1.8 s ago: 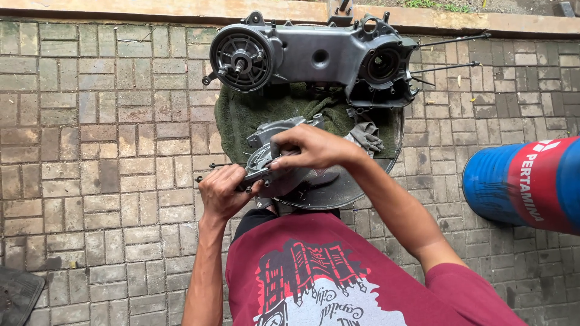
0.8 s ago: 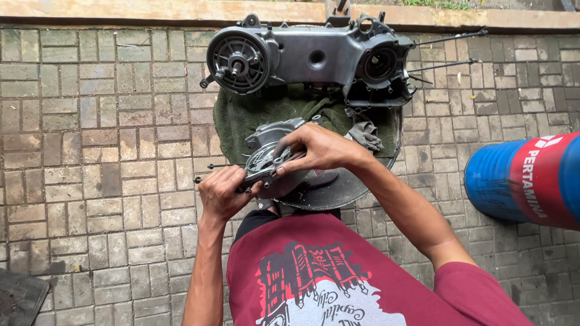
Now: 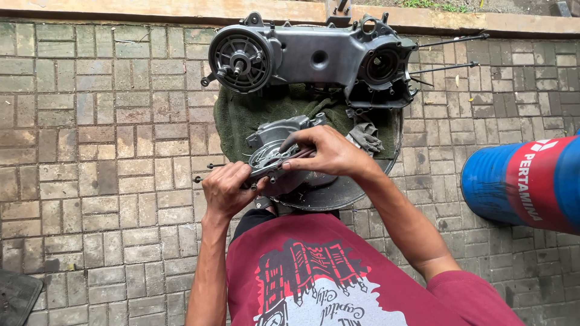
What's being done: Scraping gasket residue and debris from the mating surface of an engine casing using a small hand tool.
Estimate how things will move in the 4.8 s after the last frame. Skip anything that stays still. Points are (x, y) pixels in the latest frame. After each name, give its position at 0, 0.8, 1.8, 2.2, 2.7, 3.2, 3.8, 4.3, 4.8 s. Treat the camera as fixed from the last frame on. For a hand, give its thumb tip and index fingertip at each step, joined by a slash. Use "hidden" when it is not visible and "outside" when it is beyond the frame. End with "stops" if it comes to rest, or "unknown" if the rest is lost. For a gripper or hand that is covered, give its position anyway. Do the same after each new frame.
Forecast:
silver engine casing half with two long studs: (278, 154) (278, 153) (277, 159) (283, 162) (286, 161) (286, 154) (285, 153) (285, 150) (289, 148)
small dark stick-shaped scraper: (297, 154) (298, 149) (302, 159) (320, 181) (316, 173) (320, 169) (310, 156) (320, 160) (310, 154)
left hand: (267, 175)/(247, 179) (261, 173)/(242, 178) (262, 193)/(258, 196) (266, 201)/(264, 198) (280, 201)/(263, 200) (275, 187)/(256, 192) (273, 186)/(257, 191) (274, 183)/(258, 186) (272, 181)/(256, 185)
right hand: (286, 169)/(280, 154) (285, 161)/(278, 151) (305, 168)/(295, 149) (323, 182)/(311, 171) (317, 173)/(305, 162) (321, 172)/(306, 155) (315, 164)/(300, 147) (322, 167)/(307, 147) (314, 160)/(297, 142)

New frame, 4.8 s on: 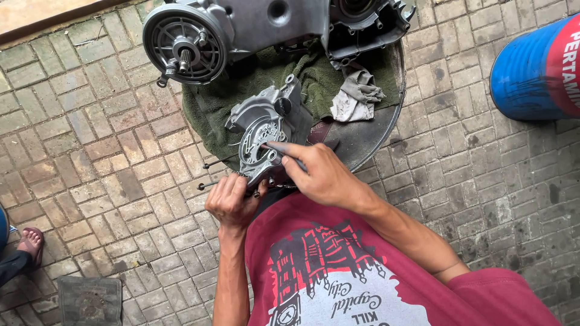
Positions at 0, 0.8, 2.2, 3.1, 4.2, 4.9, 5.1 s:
small dark stick-shaped scraper: (285, 155) (292, 158) (290, 156) (293, 151) (300, 160) (297, 165) (287, 153)
right hand: (290, 162)/(267, 143) (302, 172)/(276, 149) (304, 171)/(279, 148) (290, 156)/(273, 134) (299, 169)/(281, 149) (301, 174)/(281, 153) (287, 164)/(269, 145)

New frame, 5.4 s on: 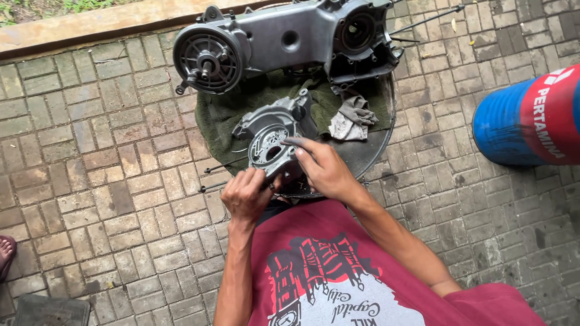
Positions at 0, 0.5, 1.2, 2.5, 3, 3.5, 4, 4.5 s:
silver engine casing half with two long studs: (275, 139) (277, 140) (275, 144) (286, 143) (308, 156) (299, 159) (301, 160) (309, 157)
small dark stick-shaped scraper: (295, 146) (306, 153) (310, 158) (342, 94) (396, 128) (392, 132) (385, 126) (382, 103)
left hand: (272, 176)/(262, 181) (276, 172)/(258, 181) (275, 175)/(260, 182) (258, 194)/(239, 200) (266, 196)/(257, 194) (253, 187)/(249, 195) (263, 206)/(242, 202) (283, 219)/(261, 220)
right hand: (303, 153)/(288, 143) (312, 163)/(294, 148) (320, 165)/(300, 153) (342, 105)/(332, 105) (395, 136)/(376, 144) (394, 145)/(379, 152) (388, 139)/(374, 148) (382, 120)/(374, 119)

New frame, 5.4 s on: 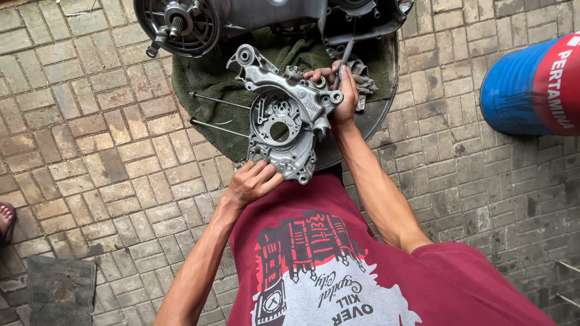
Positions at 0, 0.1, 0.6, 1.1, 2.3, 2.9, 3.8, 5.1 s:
small dark stick-shaped scraper: (345, 57) (343, 53) (334, 61) (335, 64) hidden (354, 128) (329, 160) (319, 160)
left hand: (280, 171)/(271, 177) (279, 164)/(278, 169) (287, 160)/(280, 165) (286, 154)/(281, 160) (285, 155)/(287, 157) (281, 153)/(280, 158) (309, 172)/(301, 161) (312, 168)/(304, 162)
right hand: (347, 67)/(338, 69) (343, 64)/(329, 63) (337, 70)/(329, 70) (335, 73)/(325, 75) (363, 127)/(363, 109) (354, 138)/(348, 131) (331, 160)/(321, 154) (320, 163)/(310, 155)

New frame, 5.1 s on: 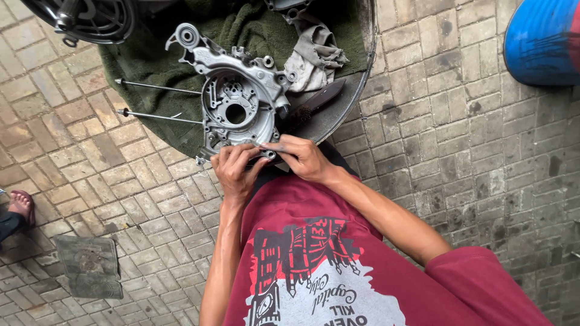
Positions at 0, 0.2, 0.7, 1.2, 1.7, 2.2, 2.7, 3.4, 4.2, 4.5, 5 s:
small dark stick-shaped scraper: (275, 149) (285, 148) (274, 146) (290, 143) (293, 144) (282, 146) (275, 147) (281, 144) (301, 131) (290, 142) (281, 145)
left hand: (270, 157)/(261, 149) (271, 156)/(261, 148) (272, 155)/(261, 149) (251, 145)/(251, 145) (206, 77)/(209, 82) (203, 77)/(203, 82) (204, 79)/(202, 83) (207, 77)/(205, 83) stops
right hand: (277, 151)/(263, 144) (286, 151)/(272, 146) (276, 147)/(263, 148) (292, 146)/(277, 141) (292, 147)/(278, 142) (282, 147)/(269, 142) (281, 147)/(263, 140) (288, 149)/(266, 142) (312, 136)/(305, 129) (297, 146)/(291, 136) (283, 147)/(269, 143)

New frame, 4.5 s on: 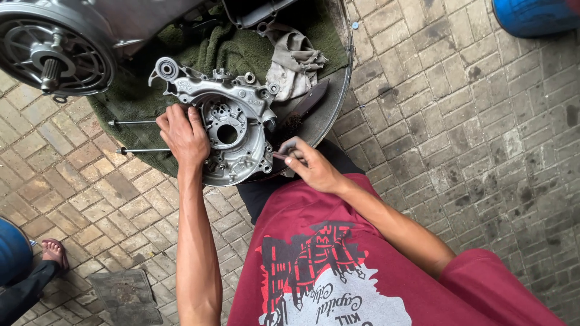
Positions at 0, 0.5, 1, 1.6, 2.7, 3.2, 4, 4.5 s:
silver engine casing half with two long studs: (228, 125) (229, 125) (230, 127) (236, 130) (237, 126) (237, 125) stops
small dark stick-shaped scraper: (282, 157) (273, 162) (277, 159) (274, 167) (273, 165) (267, 174) (275, 163) (267, 174)
left hand: (193, 108)/(191, 112) (193, 109)/(193, 113) (197, 109)/(194, 115) (207, 112)/(202, 115) (203, 109)/(193, 110) (202, 107)/(194, 109) (204, 104)/(200, 104) (204, 105)/(199, 105)
right hand: (289, 159)/(281, 151) (274, 163)/(260, 162) (283, 158)/(276, 155) (274, 168)/(260, 169) (291, 161)/(266, 169) (284, 172)/(259, 178) (290, 160)/(265, 166) (282, 171)/(256, 177)

